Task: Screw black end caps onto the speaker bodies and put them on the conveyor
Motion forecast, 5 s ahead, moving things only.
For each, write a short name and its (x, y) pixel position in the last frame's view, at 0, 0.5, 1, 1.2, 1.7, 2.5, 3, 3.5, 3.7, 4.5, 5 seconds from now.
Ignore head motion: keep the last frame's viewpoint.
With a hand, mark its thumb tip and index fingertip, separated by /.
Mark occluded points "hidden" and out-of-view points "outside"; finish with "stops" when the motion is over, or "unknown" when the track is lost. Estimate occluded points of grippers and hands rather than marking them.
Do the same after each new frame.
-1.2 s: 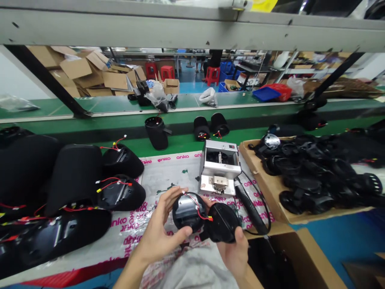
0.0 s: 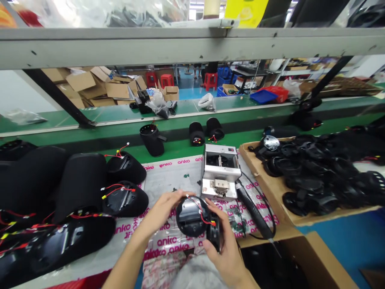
black end cap with strap: (214, 230) (211, 223) (210, 222) (210, 222) (210, 219) (219, 221) (223, 210) (217, 201) (217, 198) (224, 206) (238, 205)
left hand: (184, 190)/(197, 199) (194, 198)/(200, 204) (193, 198)/(197, 208) (194, 199)/(193, 208) (195, 200)/(197, 204) (200, 227)/(204, 210) (198, 205)/(196, 207) (194, 202)/(197, 207) (199, 203)/(201, 205) (202, 212)/(199, 206) (205, 205)/(207, 207)
right hand: (204, 237)/(210, 208) (200, 233)/(209, 205) (199, 233)/(207, 204) (198, 233)/(206, 204) (198, 232)/(205, 204) (230, 210)/(213, 201) (235, 203)/(214, 184) (224, 193)/(208, 184) (225, 190)/(207, 182) (233, 187)/(211, 188) (249, 184)/(221, 191)

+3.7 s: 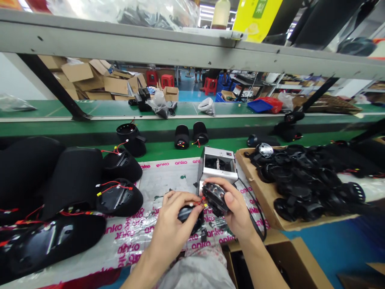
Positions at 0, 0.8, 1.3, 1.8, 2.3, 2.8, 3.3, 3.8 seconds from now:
black speaker body with red wires: (191, 217) (188, 216) (192, 215) (189, 215) (190, 216) (190, 214) (188, 214) (183, 214)
black end cap with strap: (216, 199) (222, 207) (236, 207) (214, 200) (210, 209) (212, 211) (209, 209) (205, 214)
left hand: (197, 204)/(200, 206) (200, 212)/(197, 207) (203, 206)/(205, 208) (195, 208)/(201, 209) (195, 207)/(197, 212) (196, 207)/(202, 211) (199, 208)/(199, 213) (189, 211)/(195, 213)
right hand: (225, 192)/(206, 183) (232, 190)/(210, 189) (247, 187)/(220, 193) (222, 184)/(203, 185) (212, 202)/(202, 192) (218, 207)/(207, 192) (215, 204)/(204, 189) (197, 231)/(195, 194)

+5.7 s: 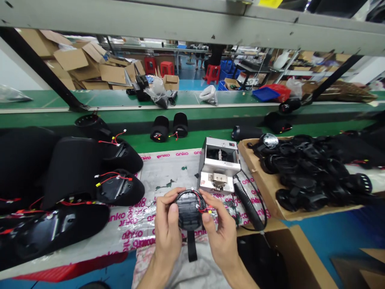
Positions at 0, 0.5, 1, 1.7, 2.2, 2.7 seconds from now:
black electric screwdriver: (247, 205) (247, 205) (243, 194) (290, 188) (247, 167) (206, 170)
left hand: (172, 201)/(177, 198) (185, 186)/(191, 191) (190, 185)/(206, 200) (191, 186)/(206, 200) (191, 187)/(206, 200) (190, 183)/(197, 201)
right hand: (201, 212)/(200, 200) (202, 208)/(198, 198) (238, 190)/(243, 184) (369, 220)/(262, 180) (311, 155)/(238, 162) (223, 176)/(192, 180)

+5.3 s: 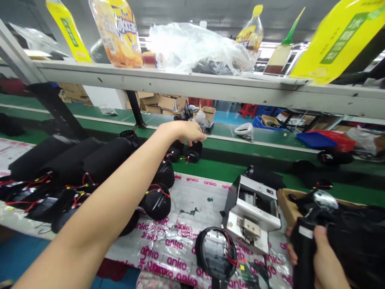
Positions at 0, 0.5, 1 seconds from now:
black electric screwdriver: (304, 253) (295, 252) (285, 251)
black cylindrical speaker with wires: (175, 150) (189, 139) (201, 130)

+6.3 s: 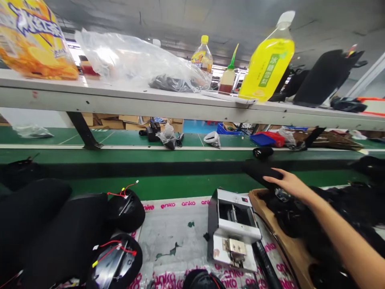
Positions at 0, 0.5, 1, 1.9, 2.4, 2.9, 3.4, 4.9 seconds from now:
black speaker body with red wires: (203, 282) (203, 282) (203, 282) outside outside outside outside outside
black end cap with strap: (203, 281) (203, 281) (203, 281) outside outside outside outside outside
black electric screwdriver: (266, 267) (266, 267) (266, 267) (326, 269) (283, 252) (292, 284) outside outside

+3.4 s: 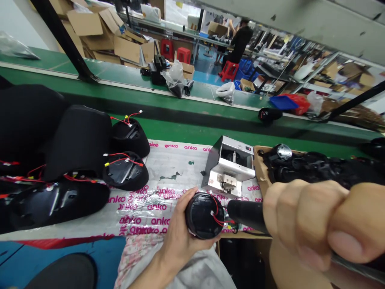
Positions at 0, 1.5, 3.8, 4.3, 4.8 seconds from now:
black speaker body with red wires: (204, 217) (196, 214) (194, 207) (191, 205) (187, 202)
black end cap with strap: (205, 215) (196, 212) (194, 205) (191, 204) (187, 201)
black electric screwdriver: (289, 223) (350, 215) (274, 235) (343, 190) (284, 178)
left hand: (218, 235)/(193, 192) (203, 223)/(187, 192) (206, 224)/(181, 187) (181, 220)/(191, 200) (183, 214)/(178, 210)

